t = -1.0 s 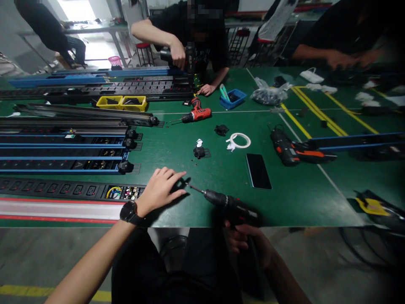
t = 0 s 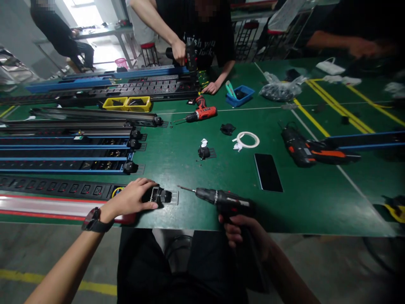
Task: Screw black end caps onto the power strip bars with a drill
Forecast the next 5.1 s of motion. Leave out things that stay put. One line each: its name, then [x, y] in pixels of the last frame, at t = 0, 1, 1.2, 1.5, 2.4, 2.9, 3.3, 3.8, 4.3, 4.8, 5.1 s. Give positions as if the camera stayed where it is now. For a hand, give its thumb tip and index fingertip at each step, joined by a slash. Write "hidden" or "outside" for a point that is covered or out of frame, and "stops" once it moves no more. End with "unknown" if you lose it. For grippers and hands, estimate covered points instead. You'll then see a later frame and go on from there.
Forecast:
black cordless drill: [232, 205] [210, 191] [209, 191] [209, 191] [229, 192] [241, 196] [244, 195] [243, 197] [193, 185] [203, 184] [201, 186]
black end cap with bracket: [166, 197] [166, 197] [166, 197] [166, 197] [166, 197] [172, 195] [196, 165] [201, 160] stops
black power strip bar: [53, 186] [53, 186] [53, 186] [53, 186] [53, 186] [53, 186] [53, 186] [53, 186] [23, 183] [8, 189] [5, 191]
left hand: [158, 206]/[159, 185] [157, 204]/[158, 186] [156, 204]/[158, 186] [156, 204]/[158, 186] [163, 186]/[165, 186] [169, 204]/[170, 186] [200, 171]/[192, 163] [141, 176]/[141, 168] [103, 187]/[96, 179] [152, 200]/[149, 186] [152, 201]/[149, 186]
right hand: [231, 220]/[226, 222] [210, 198]/[206, 203] [209, 197]/[206, 202] [209, 198]/[210, 203] [230, 203]/[225, 208] [246, 207]/[239, 210] [248, 206]/[242, 208] [244, 208]/[236, 210] [192, 199]/[189, 196] [204, 195]/[202, 195] [201, 197]/[199, 198]

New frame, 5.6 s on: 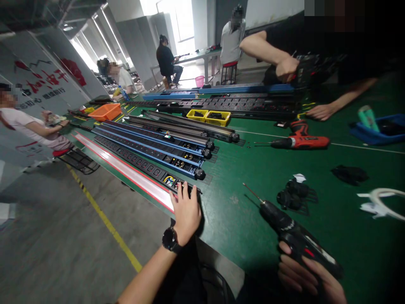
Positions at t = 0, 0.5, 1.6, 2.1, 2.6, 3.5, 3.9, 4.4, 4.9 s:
black cordless drill: [300, 240] [267, 216] [239, 200] [239, 200] [238, 199] [239, 197] [239, 196] [248, 203] [319, 253]
left hand: [198, 202]/[198, 186] [171, 186]/[169, 178] [193, 162]/[195, 161] [193, 162]/[195, 161] [194, 163]/[195, 161] [194, 163]/[195, 163] [194, 163]/[195, 163] [194, 165]/[197, 161] [239, 198]/[237, 197]
right hand: [298, 253]/[291, 251] [262, 227]/[254, 227] [234, 207]/[229, 207] [234, 207]/[228, 207] [234, 207]/[228, 207] [230, 208]/[228, 207] [234, 201]/[235, 205] [245, 210]/[240, 211] [318, 270]/[305, 271]

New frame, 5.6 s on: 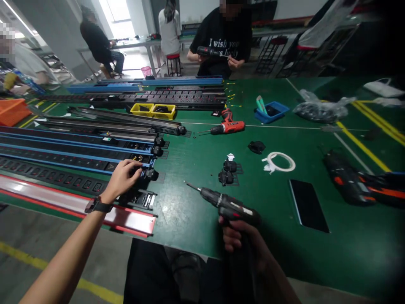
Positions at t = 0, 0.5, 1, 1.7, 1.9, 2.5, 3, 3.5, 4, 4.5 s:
black cordless drill: [235, 210] [194, 177] [190, 176] [191, 177] [191, 176] [191, 174] [208, 180] [192, 174] stops
left hand: [144, 171]/[145, 167] [147, 179]/[148, 163] [147, 180]/[147, 163] [147, 180]/[147, 163] [146, 180]/[147, 163] [147, 181]/[147, 163] [156, 176]/[155, 166] [141, 178]/[137, 167] [141, 177]/[137, 168] [141, 177]/[139, 162]
right hand: [231, 225]/[227, 225] [189, 185]/[184, 186] [186, 184]/[184, 184] [187, 184]/[184, 184] [188, 181]/[184, 183] [188, 178]/[188, 181] [204, 187]/[200, 190] [187, 181]/[183, 183] stops

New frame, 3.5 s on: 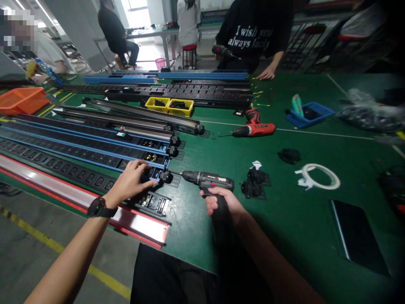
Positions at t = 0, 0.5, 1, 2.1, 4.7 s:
black cordless drill: [214, 183] [215, 184] [215, 184] [223, 186] hidden
left hand: [156, 182]/[152, 168] [156, 181]/[152, 169] [156, 181]/[154, 164] [159, 177]/[156, 164] [164, 164]/[158, 163]
right hand: [208, 190]/[202, 192] [210, 191]/[205, 194] [211, 191]/[205, 194] [218, 196]/[215, 198] unknown

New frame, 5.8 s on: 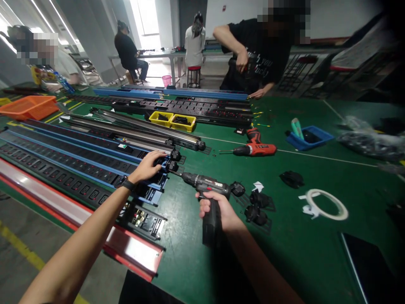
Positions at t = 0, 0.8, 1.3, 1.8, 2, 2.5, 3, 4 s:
black cordless drill: [209, 187] [209, 188] [208, 188] [218, 192] [222, 193] [239, 206] [287, 234] [212, 177]
left hand: [160, 165]/[167, 156] [160, 167]/[167, 162] [160, 167]/[167, 163] [161, 168]/[166, 163] [163, 169]/[167, 160] [183, 178]/[179, 179] [189, 175]/[190, 164] [165, 170]/[162, 171]

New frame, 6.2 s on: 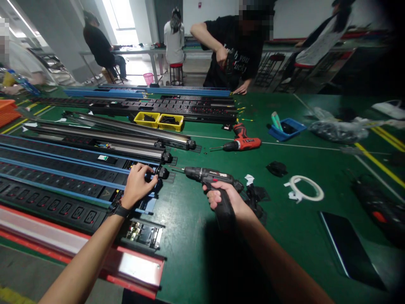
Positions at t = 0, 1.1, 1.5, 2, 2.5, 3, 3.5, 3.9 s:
left hand: [157, 176]/[154, 174] [160, 177]/[163, 163] stops

